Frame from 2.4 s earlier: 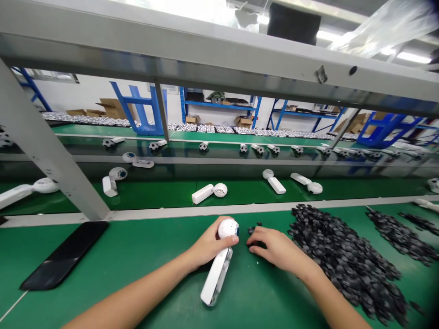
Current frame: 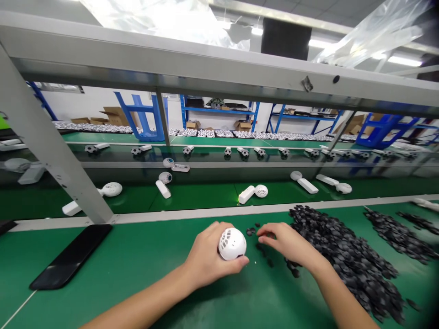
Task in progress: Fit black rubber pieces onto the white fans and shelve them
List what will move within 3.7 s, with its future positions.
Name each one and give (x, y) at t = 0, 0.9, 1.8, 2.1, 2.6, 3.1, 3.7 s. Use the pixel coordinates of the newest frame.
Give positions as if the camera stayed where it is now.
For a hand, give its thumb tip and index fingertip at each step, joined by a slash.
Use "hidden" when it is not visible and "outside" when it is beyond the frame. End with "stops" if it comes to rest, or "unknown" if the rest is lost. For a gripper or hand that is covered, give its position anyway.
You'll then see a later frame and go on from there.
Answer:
white handheld fan: (232, 244) (223, 231) (224, 233) (224, 233) (219, 226) (223, 224) (227, 227)
small black rubber piece: hidden hidden hidden hidden (257, 225) (247, 234) (231, 248)
left hand: (246, 261)/(235, 237) (229, 249)/(227, 224) (240, 259)/(229, 227) (238, 259)/(231, 230) (227, 235)/(225, 224) (230, 252)/(230, 232) (239, 259)/(236, 241)
right hand: (258, 237)/(256, 240) (235, 249)/(233, 252) (230, 248)/(237, 258) (230, 249)/(237, 259) (260, 222)/(258, 223) (246, 230)/(246, 235) (230, 249)/(238, 256)

